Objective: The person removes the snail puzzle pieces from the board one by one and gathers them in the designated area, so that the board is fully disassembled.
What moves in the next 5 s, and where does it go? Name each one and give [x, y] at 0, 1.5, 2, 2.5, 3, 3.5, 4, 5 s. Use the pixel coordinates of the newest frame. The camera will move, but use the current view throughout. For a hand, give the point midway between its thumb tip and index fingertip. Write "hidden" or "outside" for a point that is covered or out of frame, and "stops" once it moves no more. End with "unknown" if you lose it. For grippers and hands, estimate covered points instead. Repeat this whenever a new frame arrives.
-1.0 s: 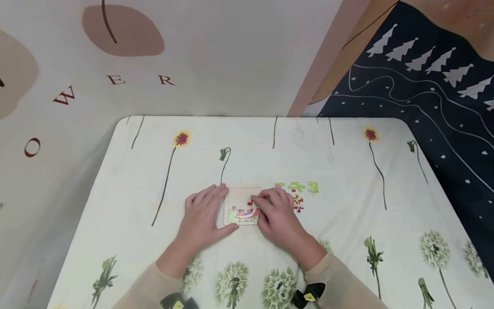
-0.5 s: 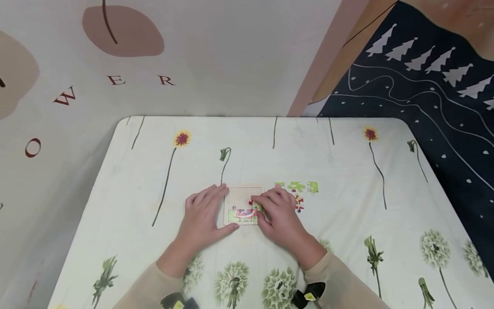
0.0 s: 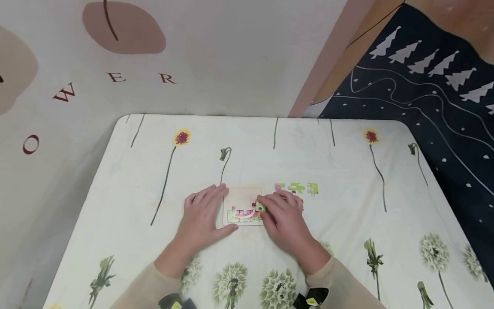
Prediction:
green and red edge puzzle piece: [259, 206] [314, 206] stops
right hand: [253, 206] [311, 207] [312, 206] [295, 209] [257, 214] [224, 216] stops

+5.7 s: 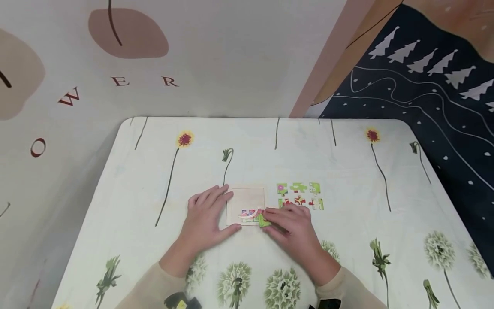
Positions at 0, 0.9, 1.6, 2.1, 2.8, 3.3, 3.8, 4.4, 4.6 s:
green corner puzzle piece: [263, 220] [286, 223] stops
right hand: [256, 225] [278, 228] [280, 228] [281, 223] [241, 219] stops

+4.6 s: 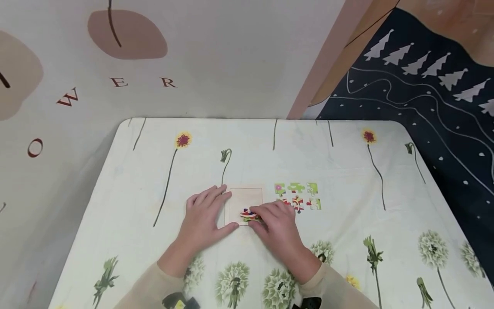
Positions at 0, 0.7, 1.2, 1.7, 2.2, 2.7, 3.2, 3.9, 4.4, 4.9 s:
pink striped edge puzzle piece: [250, 215] [279, 216] [300, 219] stops
green and red corner puzzle piece: [257, 215] [257, 215] [257, 215] [257, 215] [257, 215] [257, 215] [256, 214] [257, 214] [258, 215] [274, 209]
right hand: [242, 218] [274, 221] [296, 224] [296, 224] [295, 222] [284, 223] [246, 218] [245, 217] [247, 217] [266, 211]

